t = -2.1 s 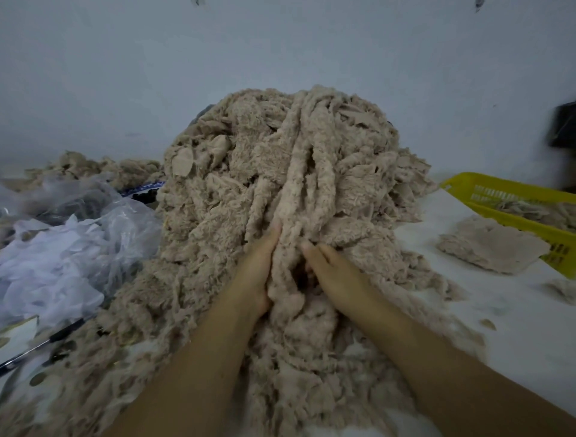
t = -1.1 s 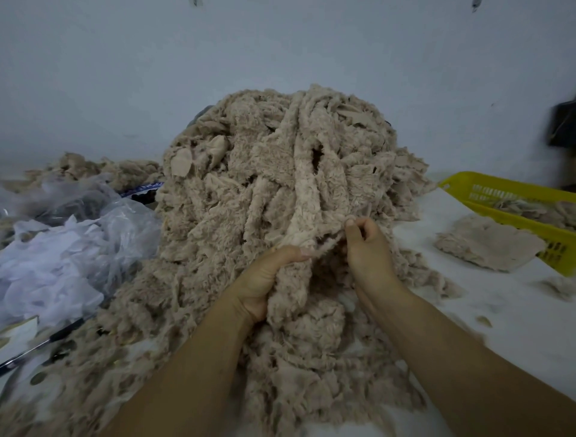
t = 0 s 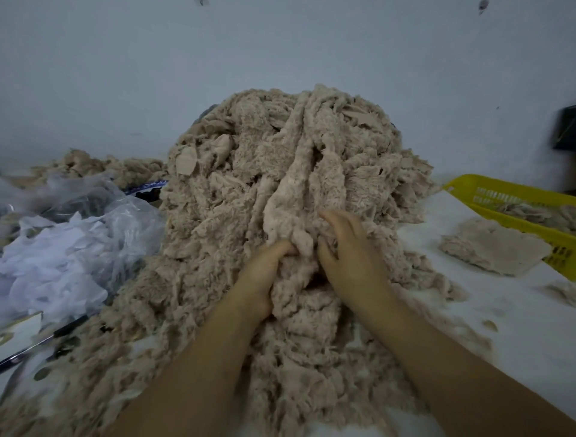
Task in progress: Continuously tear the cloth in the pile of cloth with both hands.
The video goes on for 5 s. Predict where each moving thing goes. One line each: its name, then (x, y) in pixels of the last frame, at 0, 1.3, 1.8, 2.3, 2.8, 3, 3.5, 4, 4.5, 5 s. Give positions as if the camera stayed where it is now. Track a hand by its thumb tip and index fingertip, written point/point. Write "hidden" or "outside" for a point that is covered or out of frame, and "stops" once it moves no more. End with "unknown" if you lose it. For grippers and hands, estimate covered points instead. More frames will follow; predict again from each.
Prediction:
beige plush cloth: (299, 248) (309, 259) (318, 273) (305, 257) (322, 243) (324, 252) (328, 249) (297, 257) (305, 245) (324, 239)
left hand: (301, 249)/(314, 248) (314, 271)/(328, 276) (335, 286)/(336, 289) (280, 222)/(296, 219) (292, 218)/(325, 217) (302, 217)/(320, 222) (321, 240)/(311, 238) (261, 217)/(279, 224) (224, 219)/(250, 219) (328, 251)/(326, 236)
right hand: (320, 234)/(319, 207) (322, 242)/(325, 230) (334, 252)/(323, 246) (328, 224)/(323, 215) (309, 243)/(312, 245) (330, 227)/(317, 233) (323, 232)/(316, 234) (366, 205)/(346, 243) (321, 238)/(309, 253) (350, 218)/(342, 233)

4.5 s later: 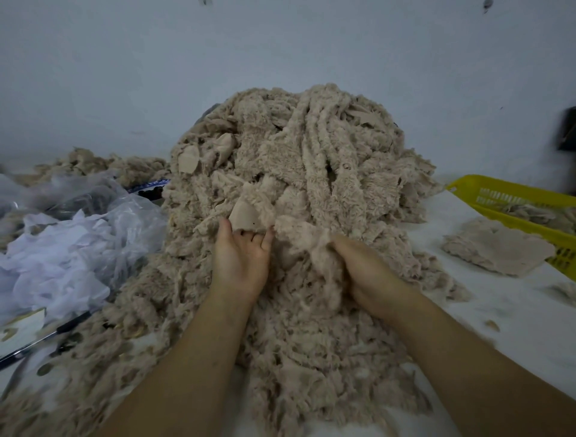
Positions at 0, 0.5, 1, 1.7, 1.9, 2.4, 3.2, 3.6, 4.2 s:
beige plush cloth: (306, 243) (324, 237) (316, 247) (281, 225) (287, 223) (320, 246) (321, 251) (296, 237) (315, 235)
left hand: (225, 216)/(251, 217) (328, 249)/(327, 234) (262, 223)/(274, 223) (252, 219)/(276, 208) (254, 213)/(281, 204) (281, 214)/(296, 221) (317, 244)/(325, 248) (277, 225)/(285, 232) (309, 231)/(321, 230)
right hand: (321, 236)/(309, 250) (351, 216)/(342, 231) (360, 218)/(362, 207) (280, 266)/(303, 248) (302, 250)/(316, 240) (344, 227)/(337, 243) (339, 217)/(325, 240) (362, 209)/(351, 245) (318, 228)/(306, 240)

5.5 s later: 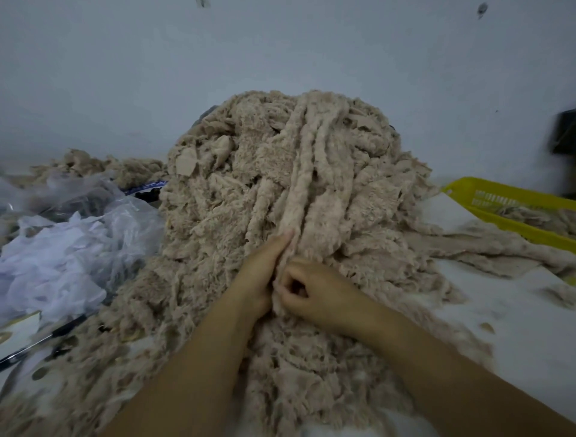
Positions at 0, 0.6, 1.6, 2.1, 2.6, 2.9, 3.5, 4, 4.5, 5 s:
beige plush cloth: (306, 230) (300, 243) (303, 245) (310, 240) (310, 241) (321, 245) (296, 239) (316, 252) (296, 245) (305, 254)
left hand: (295, 229)/(309, 240) (271, 222)/(276, 215) (296, 251)/(308, 249) (310, 226)/(329, 245) (310, 238)/(320, 239) (308, 232)/(319, 235) (283, 241)/(293, 232) (323, 238)/(330, 246) (271, 212)/(296, 211) (311, 233)/(325, 240)
right hand: (273, 288)/(285, 296) (327, 241)/(339, 257) (313, 246)/(305, 249) (305, 239)/(312, 241) (320, 223)/(295, 241) (334, 226)/(318, 221) (336, 221)/(312, 246) (317, 229)/(309, 240) (349, 237)/(344, 237) (316, 230)/(301, 233)

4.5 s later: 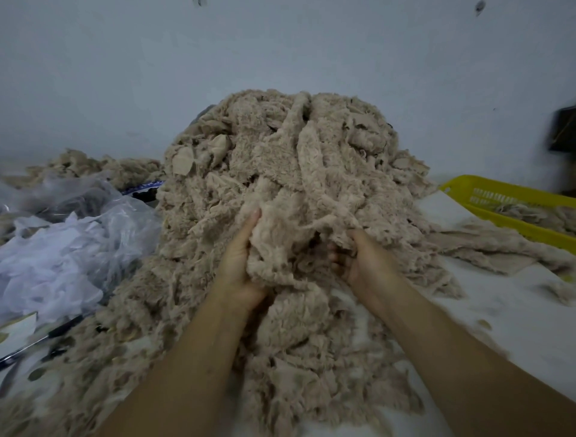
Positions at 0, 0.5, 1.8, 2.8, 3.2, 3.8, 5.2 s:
beige plush cloth: (292, 243) (301, 252) (306, 237) (333, 247) (319, 257) (317, 259) (296, 239)
left hand: (267, 210)/(292, 209) (307, 231)/(321, 238) (307, 240)/(320, 234) (310, 223)/(318, 260) (318, 237)/(304, 261) (319, 234)/(305, 254) (223, 219)/(241, 220)
right hand: (345, 235)/(340, 235) (312, 228)/(298, 231) (309, 225)/(311, 241) (358, 227)/(362, 220) (329, 219)/(324, 226) (331, 212)/(325, 212) (346, 223)/(351, 220)

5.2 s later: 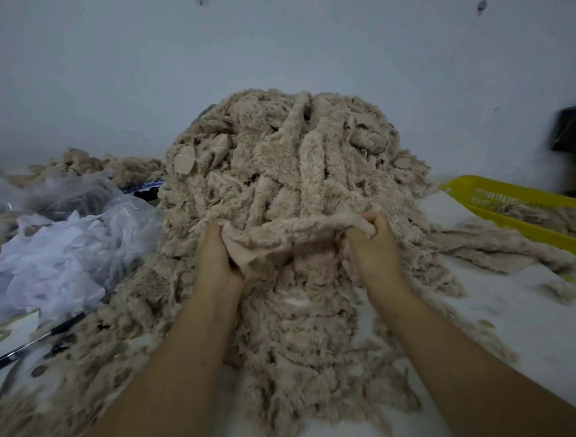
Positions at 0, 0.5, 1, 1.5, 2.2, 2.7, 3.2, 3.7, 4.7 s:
beige plush cloth: (297, 239) (324, 243) (268, 252) (272, 261) (325, 271) (320, 275) (287, 251) (292, 251) (280, 227)
left hand: (224, 219)/(242, 219) (320, 241)/(317, 252) unknown
right hand: (347, 223)/(352, 220) (329, 235)/(330, 224) (311, 234)/(312, 221) (293, 265)/(294, 225) (323, 218)/(304, 243) (324, 223)/(320, 242) (325, 232)/(317, 217) (281, 262)/(284, 254) (318, 237)/(316, 255)

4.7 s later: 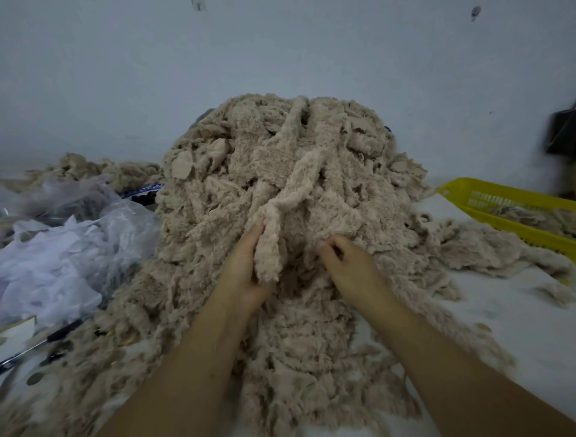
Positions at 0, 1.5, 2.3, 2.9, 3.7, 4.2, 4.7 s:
beige plush cloth: (277, 230) (304, 256) (341, 255) (276, 239) (290, 243) (316, 240) (314, 234)
left hand: (268, 221)/(287, 216) (287, 224)/(304, 228) (320, 278)/(317, 285) (254, 221)/(267, 211) (290, 232)/(315, 232) (304, 233)/(316, 234) (295, 236)/(308, 246)
right hand: (315, 240)/(314, 258) (320, 223)/(307, 231) (371, 208)/(359, 208) (299, 244)/(293, 259) (305, 248)/(301, 228) (299, 244)/(300, 248) (342, 225)/(342, 232)

